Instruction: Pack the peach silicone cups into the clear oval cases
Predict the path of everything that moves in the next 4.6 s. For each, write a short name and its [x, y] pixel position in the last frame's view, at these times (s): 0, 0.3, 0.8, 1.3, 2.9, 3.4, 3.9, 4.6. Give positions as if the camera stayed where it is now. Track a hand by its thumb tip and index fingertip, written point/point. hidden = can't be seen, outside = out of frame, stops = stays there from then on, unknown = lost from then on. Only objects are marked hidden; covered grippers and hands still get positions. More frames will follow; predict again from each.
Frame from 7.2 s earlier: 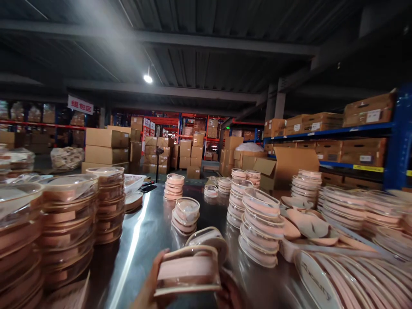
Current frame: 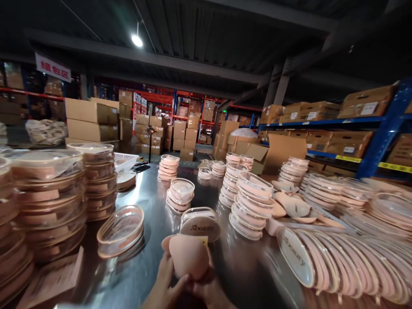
clear oval case: [120, 230] [120, 230] [125, 227] hidden [182, 253] [183, 252] [193, 262] [108, 232]
peach silicone cup pair: [188, 256] [190, 253] [190, 264] [190, 274] [182, 249] [182, 252] [194, 258] [109, 229]
left hand: [184, 271]/[179, 248] [183, 270]/[179, 248] [133, 233]/[133, 222] unknown
right hand: [185, 287]/[179, 263] [192, 278]/[187, 252] [206, 260]/[186, 264] [215, 267]/[181, 272] [199, 259]/[193, 275] [228, 241]/[223, 257] [183, 297]/outside [210, 246]/[215, 231]

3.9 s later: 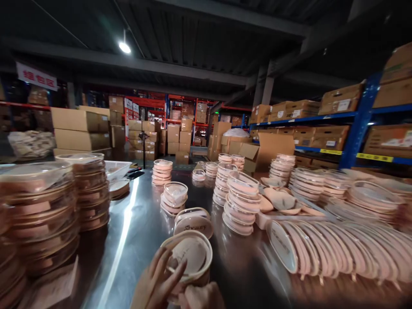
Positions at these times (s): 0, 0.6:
clear oval case: [186, 260] [102, 240]
peach silicone cup pair: [187, 256] [102, 237]
left hand: [161, 274]/[182, 263] [132, 253]/[138, 239]
right hand: [176, 293]/outside [203, 244]/[208, 229]

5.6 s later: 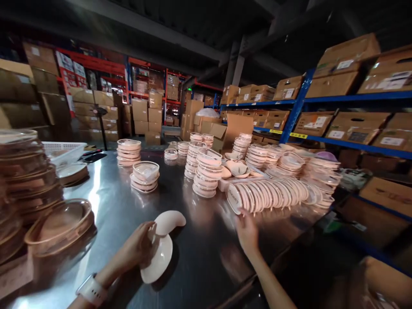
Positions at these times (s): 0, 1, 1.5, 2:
peach silicone cup pair: [161, 245] [179, 183] [228, 157] [228, 165]
left hand: [153, 237]/[156, 224] [152, 234]/[152, 238] [147, 244]/[154, 245] [150, 228]/[154, 217]
right hand: [237, 218]/[238, 212] [206, 163]/[203, 170] [211, 167]/[214, 162] [144, 180]/[144, 171]

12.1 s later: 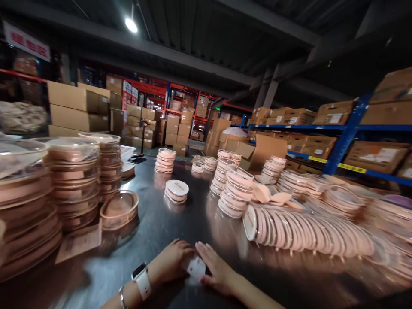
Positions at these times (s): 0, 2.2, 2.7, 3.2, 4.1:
clear oval case: [176, 191] hidden [172, 231] [188, 217] [184, 223]

